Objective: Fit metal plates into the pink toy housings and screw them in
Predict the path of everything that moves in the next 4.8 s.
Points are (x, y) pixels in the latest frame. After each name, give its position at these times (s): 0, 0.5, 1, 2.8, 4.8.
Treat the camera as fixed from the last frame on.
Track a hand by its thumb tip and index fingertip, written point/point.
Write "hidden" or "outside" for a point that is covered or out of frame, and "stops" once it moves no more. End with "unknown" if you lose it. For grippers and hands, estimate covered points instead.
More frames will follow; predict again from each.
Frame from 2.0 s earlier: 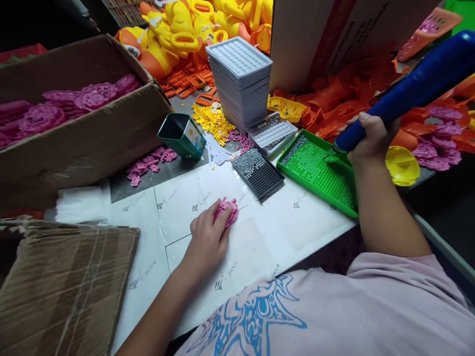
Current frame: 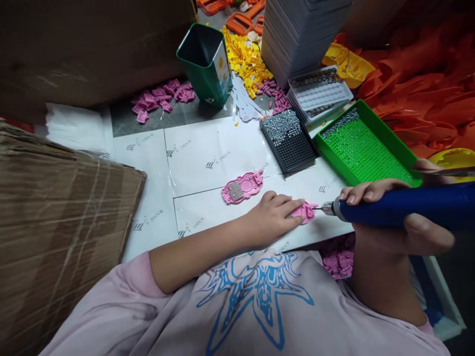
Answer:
blue electric screwdriver: (408, 207) (390, 211) outside outside (405, 208)
right hand: (407, 220)/(423, 170) (369, 226)/(378, 186) outside outside (443, 196)/(423, 193)

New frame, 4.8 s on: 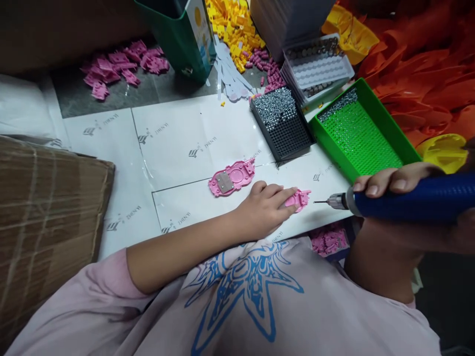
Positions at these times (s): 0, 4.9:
blue electric screwdriver: (412, 200) outside
left hand: (288, 215)/(295, 209) (290, 199)/(293, 174)
right hand: (461, 188)/(434, 183) outside

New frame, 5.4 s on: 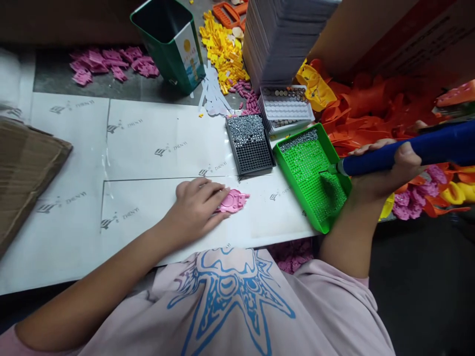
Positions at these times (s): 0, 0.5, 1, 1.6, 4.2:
blue electric screwdriver: (408, 151) (408, 151) (447, 158) (358, 213) hidden
pink toy housing: (229, 201) (268, 212) (269, 212) (264, 211) (265, 212)
left hand: (226, 210)/(228, 192) (265, 222)/(270, 205) (264, 225)/(270, 201) (265, 219)/(267, 200) (264, 221)/(266, 200)
right hand: (408, 149)/(418, 130) (407, 151)/(402, 143) (466, 154)/(439, 136) (374, 220)/(356, 201) unknown

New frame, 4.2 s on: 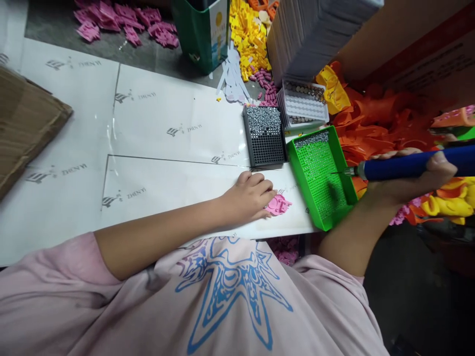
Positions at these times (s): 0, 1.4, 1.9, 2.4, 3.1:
blue electric screwdriver: hidden (364, 187) (354, 206) (344, 206) (348, 208)
left hand: (271, 214)/(274, 193) (270, 215)/(274, 194) (274, 201)/(273, 192) (272, 200)/(269, 199) (273, 211)/(271, 192)

